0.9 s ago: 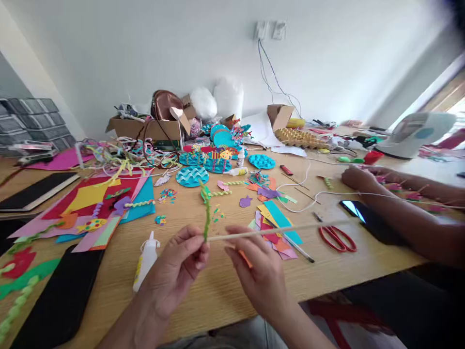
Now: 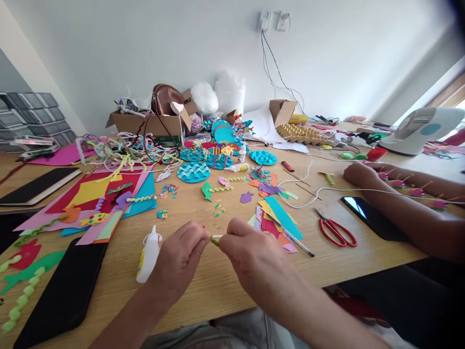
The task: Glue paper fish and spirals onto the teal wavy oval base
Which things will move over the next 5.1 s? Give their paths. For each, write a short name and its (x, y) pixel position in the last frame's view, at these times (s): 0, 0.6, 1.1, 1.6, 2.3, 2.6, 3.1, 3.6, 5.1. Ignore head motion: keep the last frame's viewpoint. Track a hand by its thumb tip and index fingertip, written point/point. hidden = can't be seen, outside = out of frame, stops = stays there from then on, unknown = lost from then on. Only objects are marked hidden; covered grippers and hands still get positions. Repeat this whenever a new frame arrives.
green pipe cleaner spiral: (214, 240) (203, 230) (203, 230) (208, 235) (218, 259) (211, 240) (222, 265) (211, 232) (226, 273)
wooden skewer: (219, 237) (256, 234) (235, 219) (260, 219) (260, 262) (235, 230) (245, 273) (231, 225) (298, 272)
left hand: (203, 238)/(211, 244) (198, 224)/(195, 229) (195, 234)/(197, 238) (205, 239)/(203, 242) (206, 255)/(210, 266) (202, 242)/(206, 249) (201, 255)/(203, 276) (196, 234)/(198, 242) (201, 274)/(196, 284)
right hand: (232, 246)/(227, 263) (206, 242)/(210, 258) (213, 232)/(213, 232) (221, 230)/(223, 241) (233, 250)/(239, 261) (224, 243)/(229, 255) (236, 257)/(243, 269) (220, 241)/(225, 255) (245, 269)/(255, 281)

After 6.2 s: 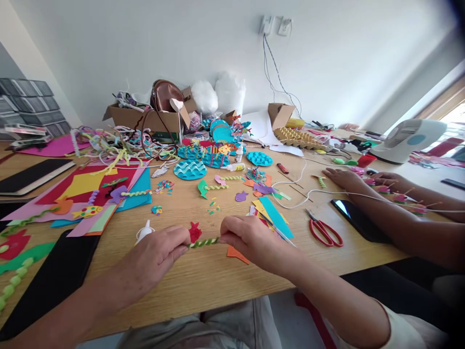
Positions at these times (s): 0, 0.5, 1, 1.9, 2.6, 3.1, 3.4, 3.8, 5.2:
green pipe cleaner spiral: (204, 242) (211, 243) (207, 246) (190, 242) (205, 256) (183, 233) (200, 244) (204, 245) (204, 262)
wooden skewer: (267, 227) (239, 245) (235, 253) (209, 246) (221, 259) (318, 220) (300, 233) (301, 239) (301, 239)
left hand: (187, 244)/(182, 258) (181, 240)/(190, 255) (182, 245)/(184, 251) (181, 235)/(195, 223) (199, 252)/(194, 267) (182, 234)/(180, 241) (197, 250)/(205, 248) (202, 252)/(210, 238) (202, 260)/(201, 261)
right hand: (223, 235)/(224, 243) (223, 241)/(231, 244) (219, 250)/(224, 250) (213, 250)/(216, 253) (230, 261)/(219, 262) (301, 229)/(297, 231) (287, 228)/(281, 225) (215, 244)/(217, 248) (209, 263)/(207, 271)

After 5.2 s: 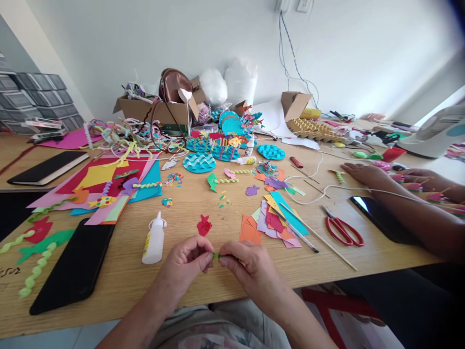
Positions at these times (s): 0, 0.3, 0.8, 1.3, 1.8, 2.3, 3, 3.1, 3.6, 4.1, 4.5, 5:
green pipe cleaner spiral: (216, 256) (216, 242) (214, 232) (214, 229) (212, 225) (210, 224) (212, 224) (212, 224) hidden hidden hidden hidden
left hand: (214, 253)/(213, 254) (213, 240)/(213, 241) (211, 235)/(215, 232) (215, 229)/(212, 230) (193, 227)/(209, 222) (189, 233)/(209, 225) (201, 230)/(214, 226) (202, 229)/(214, 228) (195, 229)/(212, 224) (200, 229)/(212, 227) (202, 230)/(211, 231) (195, 230)/(212, 229)
right hand: (221, 257)/(218, 265) (221, 243)/(218, 248) (218, 231)/(214, 236) (219, 228)/(217, 233) (219, 223)/(213, 225) (217, 224)/(209, 225) (215, 223)/(210, 226) (216, 223)/(211, 227) (216, 224)/(207, 227) (213, 225)/(206, 229) (212, 230)/(209, 233) (214, 226)/(204, 228)

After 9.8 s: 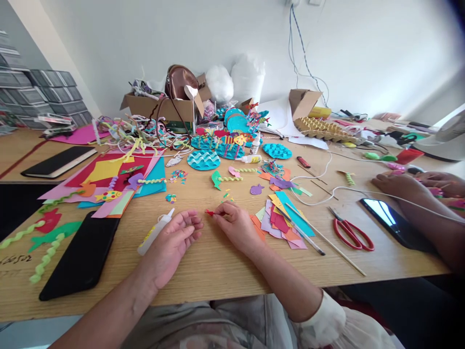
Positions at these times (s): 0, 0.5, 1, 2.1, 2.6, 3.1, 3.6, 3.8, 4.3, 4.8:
green pipe cleaner spiral: hidden (231, 228) (225, 230) (216, 227) (218, 222) (222, 220) (233, 220) (222, 231) (220, 227) (210, 237)
red paper fish: (211, 213) (215, 217) (208, 213) (205, 230) (209, 226) (204, 221) (212, 230) (214, 236) (211, 236) (209, 238)
left hand: (198, 226)/(198, 214) (208, 226)/(210, 206) (214, 219)/(214, 216) (208, 221)/(211, 222) (198, 213)/(204, 221) (188, 221)/(194, 226) (200, 227)/(205, 234) (206, 232)/(212, 242) (202, 228)/(206, 240) (204, 226)/(208, 237)
right hand: (216, 215)/(215, 220) (221, 212)/(224, 214) (213, 212)/(215, 214) (219, 225)/(216, 229) (222, 222)/(219, 225) (228, 220)/(227, 225) (240, 220)/(236, 224) (230, 228)/(225, 232) (224, 223)/(221, 228) (216, 234)/(213, 238)

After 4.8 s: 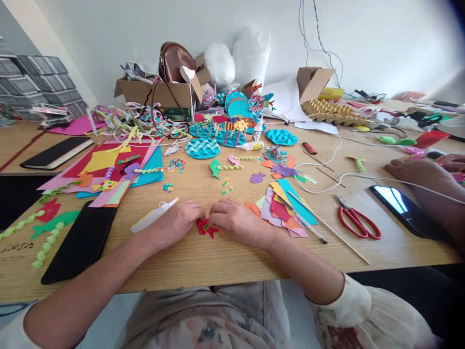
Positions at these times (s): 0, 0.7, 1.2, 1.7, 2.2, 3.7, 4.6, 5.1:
green pipe cleaner spiral: (207, 226) (209, 224) (215, 221) (219, 216) (224, 210) (210, 219) (206, 225) hidden
left hand: (201, 214)/(205, 225) (203, 216)/(206, 226) (205, 221)/(204, 229) (206, 221)/(208, 225) (207, 217)/(214, 225) (197, 222)/(207, 228) (194, 220)/(204, 229) (194, 224)/(207, 233)
right hand: (212, 222)/(210, 227) (214, 221)/(210, 226) (220, 217)/(216, 222) (223, 221)/(219, 225) (231, 207)/(226, 212) (215, 215)/(214, 221) (213, 222)/(210, 227) (211, 225)/(209, 228)

